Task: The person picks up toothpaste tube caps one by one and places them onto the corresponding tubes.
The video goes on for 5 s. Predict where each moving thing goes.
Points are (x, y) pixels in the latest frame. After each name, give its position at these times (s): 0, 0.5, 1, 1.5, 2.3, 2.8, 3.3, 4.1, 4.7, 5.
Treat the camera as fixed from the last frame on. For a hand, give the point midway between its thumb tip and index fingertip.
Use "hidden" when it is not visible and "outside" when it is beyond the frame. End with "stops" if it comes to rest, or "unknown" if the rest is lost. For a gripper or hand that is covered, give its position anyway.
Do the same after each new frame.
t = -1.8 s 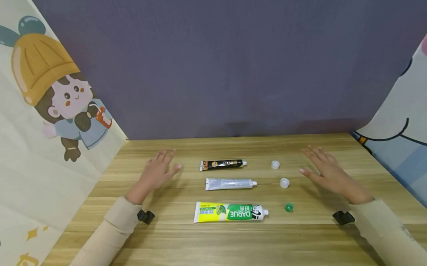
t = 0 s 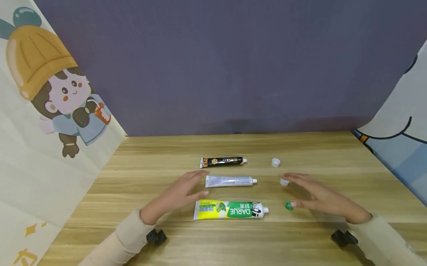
green and yellow Darlie toothpaste tube: (230, 210) (230, 210) (230, 210) (230, 210) (231, 209) (231, 210) (231, 209) (229, 205) (224, 195) (223, 188)
green toothpaste cap: (289, 205) (289, 205) (289, 205) (289, 205) (289, 204) (289, 204) (289, 204) (287, 201) (283, 195) (280, 187)
left hand: (210, 184) (219, 194) (226, 203) (229, 208) (231, 213) (231, 214) (230, 213) (230, 211) (225, 200) (223, 192)
right hand: (290, 192) (290, 201) (291, 205) (292, 205) (291, 206) (291, 206) (291, 207) (290, 205) (285, 200) (282, 192)

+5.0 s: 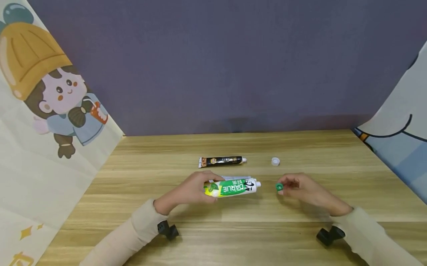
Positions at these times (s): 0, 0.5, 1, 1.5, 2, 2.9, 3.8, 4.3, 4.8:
green toothpaste cap: (280, 187) (274, 178) (270, 178) (269, 179) (269, 180) (270, 186) (270, 182) stops
right hand: (282, 192) (276, 182) (272, 182) (270, 183) (269, 183) (271, 190) (272, 187) stops

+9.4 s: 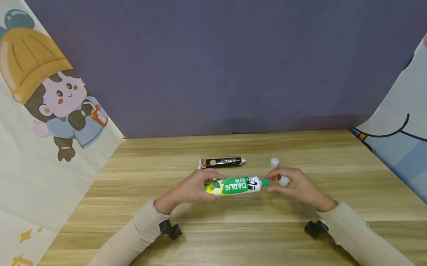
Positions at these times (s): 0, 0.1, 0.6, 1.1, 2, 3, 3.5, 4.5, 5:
green and yellow Darlie toothpaste tube: (225, 186) (225, 187) (225, 186) (224, 187) (225, 186) (226, 187) (226, 188) (223, 199) (223, 209)
green toothpaste cap: (266, 183) (266, 183) (266, 183) (265, 184) (265, 183) (266, 185) (267, 186) (266, 198) (265, 208)
left hand: (225, 190) (225, 190) (225, 191) (225, 191) (225, 191) (225, 191) (225, 191) (223, 204) (225, 213)
right hand: (270, 187) (271, 187) (272, 187) (271, 188) (271, 188) (271, 189) (271, 190) (273, 196) (283, 185)

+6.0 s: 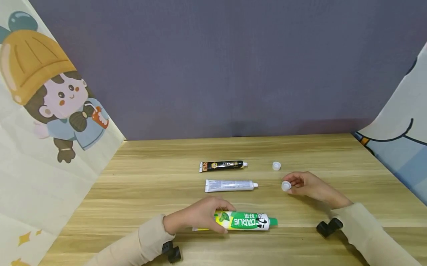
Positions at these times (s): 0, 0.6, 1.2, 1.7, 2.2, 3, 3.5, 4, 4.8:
green toothpaste cap: (274, 222) (276, 229) (276, 229) (276, 236) stops
silver-white toothpaste tube: (231, 185) (231, 185) (231, 185) (231, 185) (231, 185) (231, 187) (230, 187) (230, 187) (221, 192)
white toothpaste cap: (286, 185) (287, 187) (287, 188) (288, 187) (288, 186) (283, 184) (281, 183) (280, 183) (277, 183)
left hand: (235, 227) (235, 231) (234, 231) (230, 210) (228, 191) stops

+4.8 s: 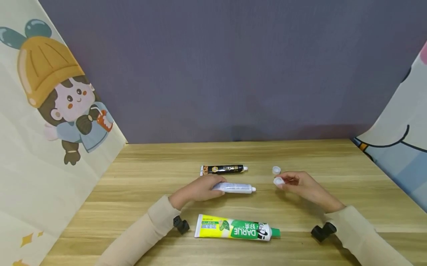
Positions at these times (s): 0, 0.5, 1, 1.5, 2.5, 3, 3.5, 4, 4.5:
silver-white toothpaste tube: (229, 188) (231, 184) (236, 188) (246, 175) (247, 177) (242, 188) (242, 189) (242, 188) (243, 184)
white toothpaste cap: (278, 181) (274, 181) (271, 189) (273, 173) (272, 175) (270, 186) (270, 189) (270, 188) (271, 182)
left hand: (228, 190) (230, 188) (233, 191) (242, 178) (243, 181) (237, 190) (238, 191) (238, 191) (240, 186)
right hand: (280, 184) (275, 184) (271, 191) (272, 175) (272, 176) (269, 187) (273, 190) (272, 191) (273, 186)

